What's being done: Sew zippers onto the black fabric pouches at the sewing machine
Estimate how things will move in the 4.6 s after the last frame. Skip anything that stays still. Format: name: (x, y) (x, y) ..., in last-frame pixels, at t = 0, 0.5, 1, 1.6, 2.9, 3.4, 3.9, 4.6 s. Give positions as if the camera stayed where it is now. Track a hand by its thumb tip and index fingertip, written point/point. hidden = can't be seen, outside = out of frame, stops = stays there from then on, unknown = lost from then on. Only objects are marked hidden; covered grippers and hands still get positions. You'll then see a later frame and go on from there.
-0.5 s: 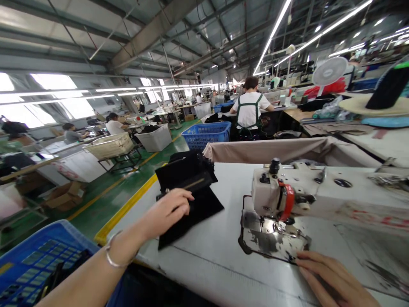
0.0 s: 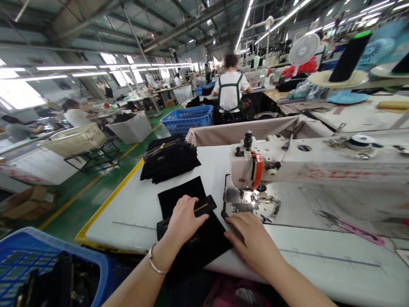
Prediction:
black zippered fabric pouch: (190, 223) (218, 259) (228, 263) (232, 265) (213, 230) (211, 233) (217, 205) (221, 209)
left hand: (206, 215)/(200, 203) (220, 237)/(221, 222) (223, 233)/(222, 223) (225, 232)/(222, 226) (234, 208)/(238, 206) (228, 199)/(229, 204) (235, 181)/(238, 181) (239, 186)/(241, 183)
right hand: (228, 233)/(225, 223) (237, 238)/(240, 236) (240, 237)/(242, 245) (242, 237)/(247, 248) unknown

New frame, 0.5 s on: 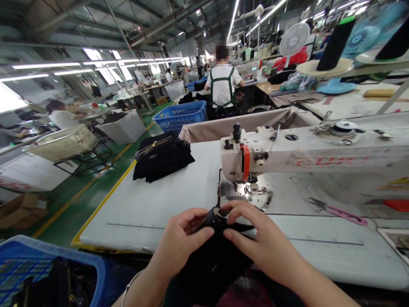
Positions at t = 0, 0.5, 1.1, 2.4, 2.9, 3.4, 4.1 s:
black zippered fabric pouch: (211, 252) (221, 254) (225, 256) (208, 224) (206, 228) (212, 200) (215, 204)
left hand: (213, 230)/(214, 216) (215, 226)/(215, 216) (218, 225)/(215, 219) (228, 202)/(232, 199) (222, 193)/(223, 197) (229, 175)/(232, 175) (233, 180)/(234, 177)
right hand: (230, 229)/(232, 228) (232, 229)/(234, 236) (234, 229)/(239, 239) unknown

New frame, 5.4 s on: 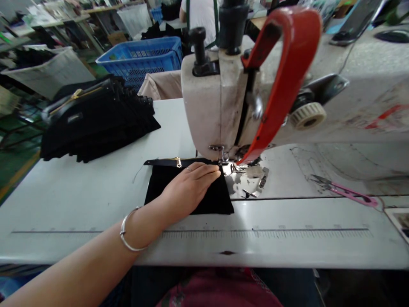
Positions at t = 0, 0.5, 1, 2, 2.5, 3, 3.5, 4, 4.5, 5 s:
black zippered fabric pouch: (190, 188) (188, 188) (186, 182) (186, 187) (186, 185) (185, 186) (185, 185) (185, 186) (186, 179) (187, 172)
left hand: (210, 182)/(223, 174) (210, 181)/(223, 174) (205, 199)/(221, 186) (205, 204)/(227, 184) (204, 201)/(226, 183) (205, 203)/(226, 184) (204, 202)/(226, 184) (204, 193)/(223, 178) (209, 189)/(224, 182) (215, 194)/(224, 190)

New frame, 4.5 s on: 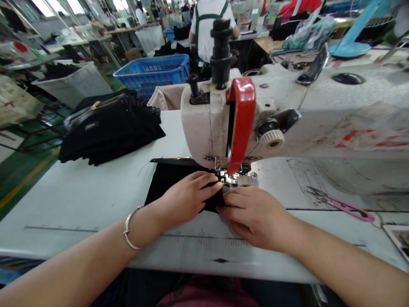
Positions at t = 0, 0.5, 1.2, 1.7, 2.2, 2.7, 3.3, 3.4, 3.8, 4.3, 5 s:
black zippered fabric pouch: (185, 185) (187, 178) (187, 177) (187, 177) (186, 174) (187, 175) (185, 175) (185, 173) (186, 173) (185, 170) (184, 158)
left hand: (207, 196)/(222, 189) (212, 201)/(221, 197) (207, 194)/(218, 196) (207, 198)/(218, 200) (203, 194)/(216, 194) (208, 201)/(219, 200) (206, 195)/(219, 197) (206, 194)/(220, 197) (205, 194)/(219, 197) (209, 194)/(219, 195) (206, 172)/(217, 175)
right hand: (228, 218)/(218, 215) (229, 216)/(221, 215) (230, 211)/(220, 207) (235, 207)/(226, 207) (231, 210)/(220, 204) (232, 207)/(225, 206) (234, 204)/(226, 203) (233, 205)/(225, 203) (232, 209)/(221, 203) (232, 206)/(220, 197) (228, 198)/(221, 186)

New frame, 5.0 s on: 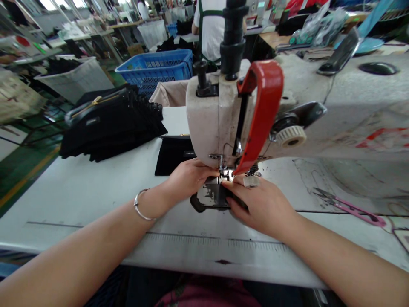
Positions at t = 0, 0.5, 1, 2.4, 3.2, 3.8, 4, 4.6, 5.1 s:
black zippered fabric pouch: (187, 156) (178, 187) (193, 218) (187, 210) (189, 218) (196, 215) stops
left hand: (208, 171)/(220, 174) (212, 183)/(222, 182) (208, 190)/(218, 179) (164, 214)/(169, 201) (167, 219)/(178, 205) (208, 273)/(221, 258) (210, 267)/(221, 262) (210, 278)/(222, 270) (208, 277)/(221, 263)
right hand: (231, 197)/(224, 185) (232, 197)/(223, 186) (232, 199)/(221, 186) (210, 210)/(216, 200) (201, 245)/(202, 241) (233, 294)/(223, 284) (232, 283)/(225, 275) (230, 286)/(225, 280) (235, 294)/(222, 284)

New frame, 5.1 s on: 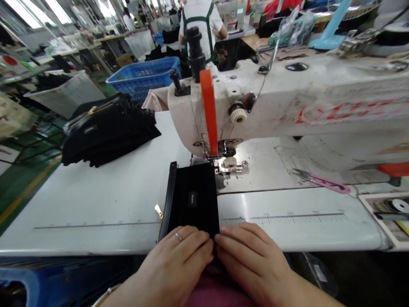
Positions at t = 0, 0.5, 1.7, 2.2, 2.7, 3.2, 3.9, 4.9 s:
black zippered fabric pouch: (192, 203) (194, 195) (191, 162) (185, 149) (182, 145) (178, 189) (184, 197) (182, 171)
left hand: (206, 253)/(217, 241) (208, 242)/(218, 231) (205, 188)/(212, 188) (207, 169)/(211, 169) (204, 166)/(210, 167) (203, 183)/(212, 175) (215, 213)/(219, 195) (210, 183)/(213, 173)
right hand: (228, 260)/(217, 255) (225, 240)/(216, 244) (218, 196)/(214, 188) (221, 183)/(216, 176) (220, 182)/(215, 177) (223, 186)/(216, 182) (228, 190)/(216, 188) (230, 183)/(216, 175)

